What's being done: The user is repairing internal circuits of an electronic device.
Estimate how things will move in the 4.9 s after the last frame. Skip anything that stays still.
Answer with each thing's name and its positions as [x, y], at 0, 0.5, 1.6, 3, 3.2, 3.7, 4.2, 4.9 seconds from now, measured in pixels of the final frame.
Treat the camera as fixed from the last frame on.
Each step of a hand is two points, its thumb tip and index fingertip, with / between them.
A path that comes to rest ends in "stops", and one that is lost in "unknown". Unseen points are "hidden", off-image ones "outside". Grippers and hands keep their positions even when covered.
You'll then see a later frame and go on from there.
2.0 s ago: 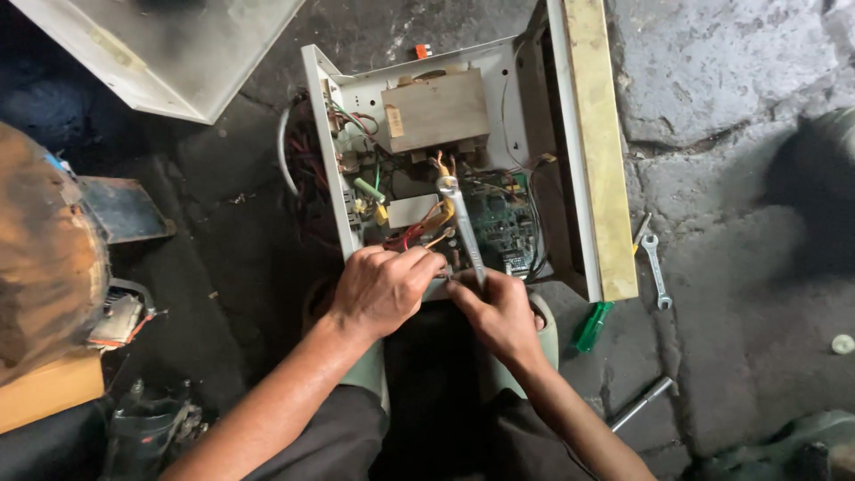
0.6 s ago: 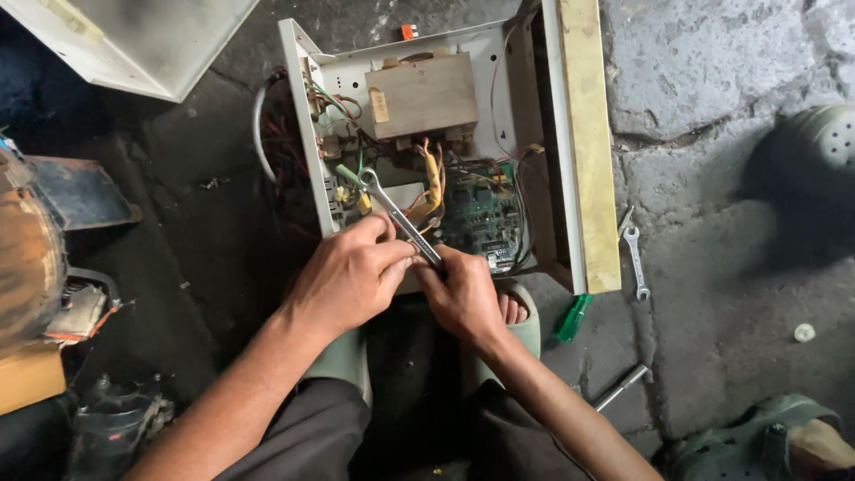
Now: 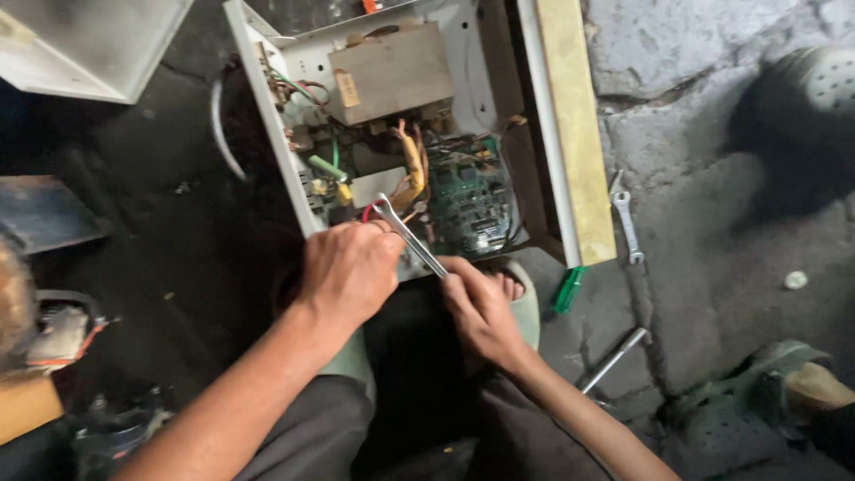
long silver ring wrench: [413, 240] [454, 234] [443, 235] [463, 306] [481, 370] [462, 313] [475, 308] [466, 304]
left hand: [385, 245]/[392, 250] [390, 256]/[402, 251] [387, 256]/[389, 265] stops
right hand: [444, 278]/[431, 268] [434, 284]/[433, 264] [441, 272]/[442, 263] [501, 313]/[487, 297] [505, 328]/[500, 322] [516, 331]/[509, 323] [519, 322]/[508, 308] [491, 317]/[488, 306]

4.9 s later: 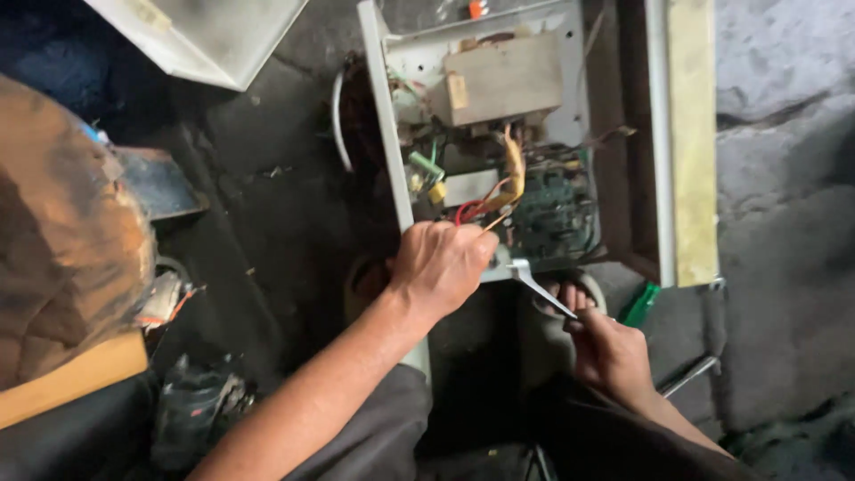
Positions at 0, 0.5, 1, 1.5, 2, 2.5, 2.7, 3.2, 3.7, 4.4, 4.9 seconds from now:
long silver ring wrench: [552, 301] [569, 294] [568, 293] [565, 290] [565, 291] [624, 335] [712, 367] [694, 355] stops
red wire with metal terminal: [462, 212] [464, 210] [469, 212] [470, 210] [470, 210] [485, 257] [489, 258] [517, 251] [502, 258] [511, 254] [496, 233]
left hand: [479, 246]/[477, 254] [491, 254]/[491, 256] [488, 249]/[505, 241] [488, 246]/[504, 242] [488, 246]/[505, 243] [506, 307]/[497, 310] [512, 310]/[506, 311] [486, 244]/[497, 219] [491, 235]/[478, 226] [500, 227]/[490, 210] [506, 241]/[492, 184]
right hand: [571, 317]/[568, 305] [575, 317]/[573, 320] [574, 315]/[574, 316] [574, 315]/[571, 321] [575, 313]/[574, 315] [621, 354]/[613, 352] [680, 387]/[674, 389] [671, 382]/[677, 363] [523, 275]/[526, 268] [549, 272]/[538, 261] [524, 199]/[521, 184]

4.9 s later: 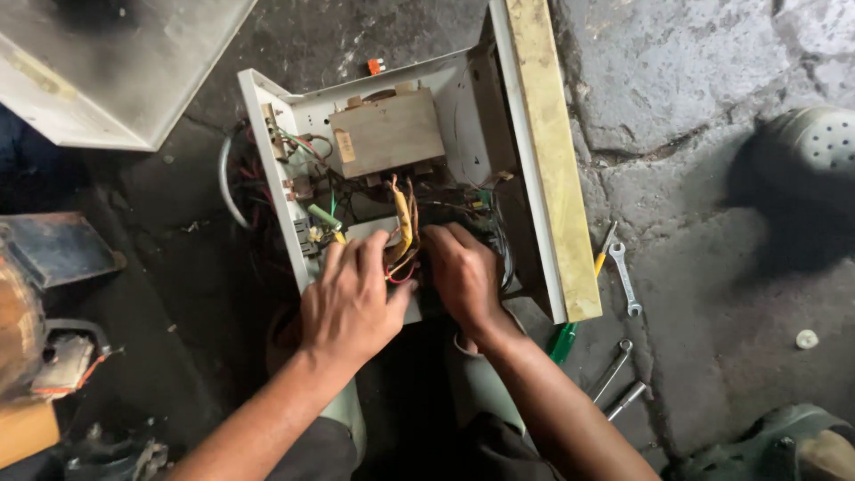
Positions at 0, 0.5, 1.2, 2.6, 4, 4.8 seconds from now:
left hand: [410, 286]/[386, 234] [399, 280]/[383, 241] [404, 278]/[404, 249] [411, 269]/[408, 242] [399, 267]/[400, 239] [398, 268]/[402, 232]
right hand: [432, 243]/[427, 229] [429, 243]/[423, 235] [419, 244]/[410, 235] [417, 293]/[412, 245] [408, 296]/[405, 235] [416, 287]/[421, 246]

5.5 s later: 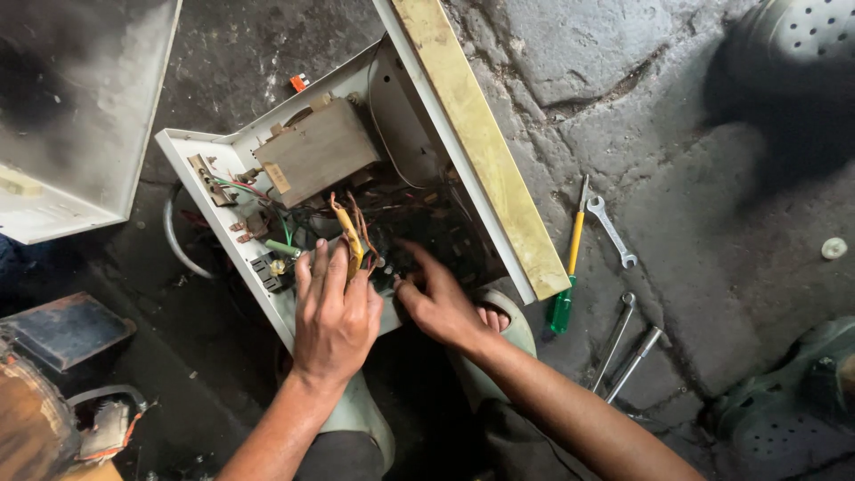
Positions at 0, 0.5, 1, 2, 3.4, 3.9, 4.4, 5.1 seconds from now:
left hand: [366, 285]/[361, 253] [363, 286]/[362, 252] [367, 283]/[364, 256] [378, 285]/[368, 252] [372, 270]/[360, 241] [370, 272]/[363, 249] [373, 272]/[369, 268] [379, 284]/[372, 257]
right hand: [400, 285]/[399, 241] [401, 291]/[389, 245] [401, 298]/[385, 248] [403, 295]/[377, 241] [410, 294]/[394, 244] [402, 296]/[383, 241] [412, 294]/[411, 261] [409, 293]/[408, 250]

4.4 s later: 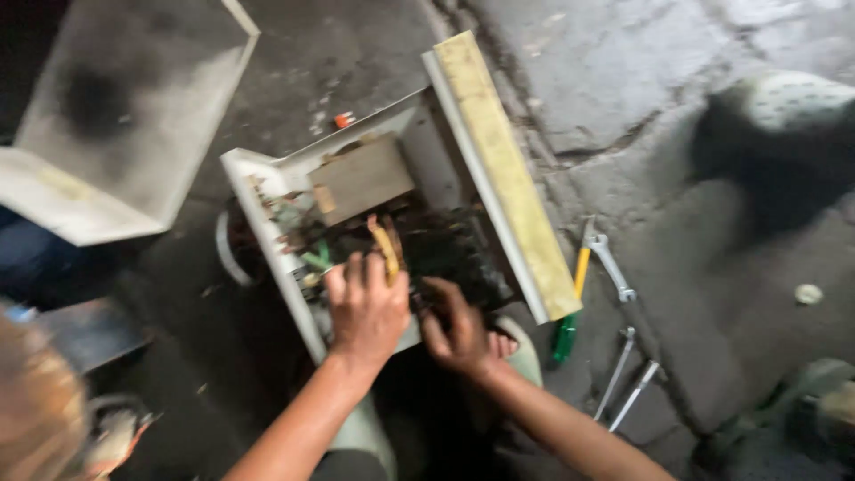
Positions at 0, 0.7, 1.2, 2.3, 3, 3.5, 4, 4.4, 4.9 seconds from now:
left hand: [395, 286]/[391, 282] [401, 296]/[397, 271] [396, 299]/[392, 267] [394, 281]/[390, 261] [398, 285]/[395, 270] [296, 376]/[285, 345] [51, 441]/outside [58, 426]/outside [45, 430]/outside
right hand: [426, 310]/[429, 278] [423, 309]/[425, 270] [426, 317]/[412, 271] [421, 307]/[414, 259] [425, 312]/[412, 261] [448, 299]/[431, 263] [444, 285]/[438, 246] stops

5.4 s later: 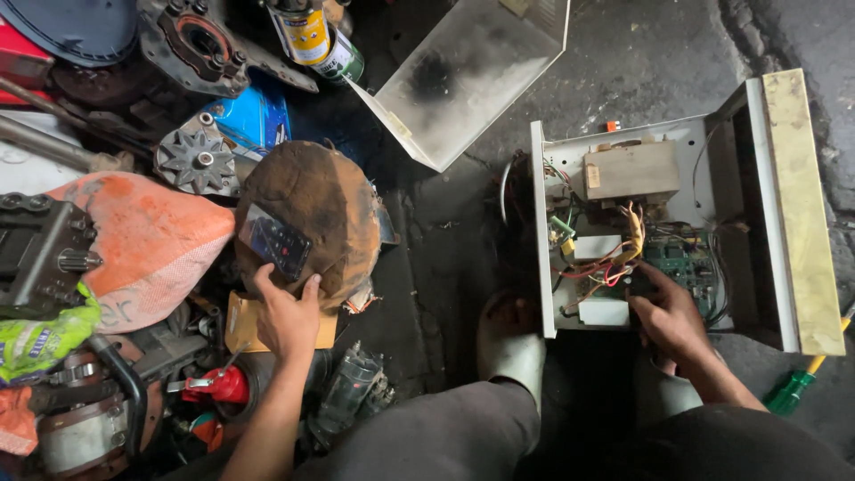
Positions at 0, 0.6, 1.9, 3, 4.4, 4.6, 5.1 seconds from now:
red wire with metal terminal: [609, 279] [609, 279] hidden hidden [611, 296] stops
left hand: [318, 278]/[267, 266] [373, 280]/[339, 262] [616, 296]/[621, 273] [617, 277]/[611, 273] [609, 303]/[610, 284] [613, 306]/[610, 273] [611, 303]/[610, 266]
right hand: [633, 299]/[636, 263] [626, 298]/[630, 259] [629, 317]/[631, 275] [627, 320]/[616, 272] [634, 310]/[642, 269] [618, 298]/[633, 274] [612, 290]/[626, 279]

